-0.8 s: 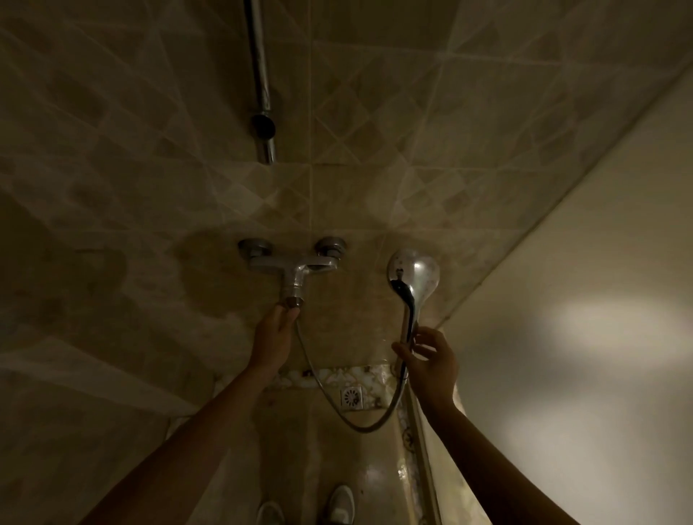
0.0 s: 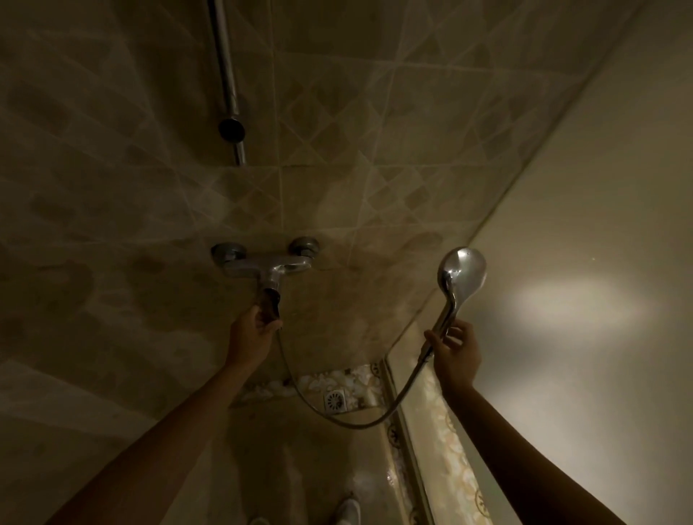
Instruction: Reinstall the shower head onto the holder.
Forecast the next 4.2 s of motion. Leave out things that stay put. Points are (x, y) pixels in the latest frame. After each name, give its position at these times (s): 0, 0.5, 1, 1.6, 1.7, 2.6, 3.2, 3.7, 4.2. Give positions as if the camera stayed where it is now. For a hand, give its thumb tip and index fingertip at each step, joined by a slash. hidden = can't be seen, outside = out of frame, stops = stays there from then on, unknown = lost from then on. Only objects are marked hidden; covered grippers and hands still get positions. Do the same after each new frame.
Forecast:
chrome handheld shower head: (457, 287) (470, 282) (463, 283) (467, 287) (465, 286) (443, 283) (415, 250) (404, 189) (410, 61)
left hand: (280, 323)/(271, 324) (278, 325)/(269, 325) (277, 326)/(268, 327) (276, 328)/(270, 329) (276, 327)/(270, 327) (281, 323)/(274, 334) (402, 324)/(409, 320) (386, 269)/(395, 251) (380, 160)/(389, 140)
right hand: (428, 333)/(446, 323) (432, 322)/(451, 314) (431, 325)/(445, 317) (432, 327)/(447, 321) (431, 329)/(444, 322) (422, 329)/(431, 317) (409, 303)/(413, 282) (396, 244)/(398, 212) (388, 142)/(389, 102)

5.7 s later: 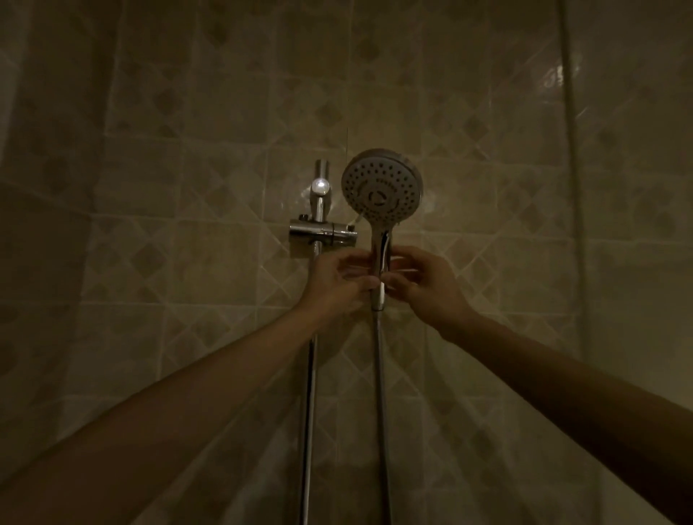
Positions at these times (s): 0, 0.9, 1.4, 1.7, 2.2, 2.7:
chrome handheld shower head: (382, 206) (370, 99) (360, 119) (355, 119) (377, 131) (376, 132)
left hand: (375, 286)/(371, 259) (359, 184)/(356, 162) (355, 197)/(350, 178) (353, 199)/(345, 181) (353, 210)/(349, 194) (355, 225)/(353, 203)
right hand: (385, 278)/(385, 254) (365, 179)/(373, 152) (356, 195)/(359, 167) (355, 197)/(357, 172) (365, 205)/(355, 193) (364, 220)/(353, 207)

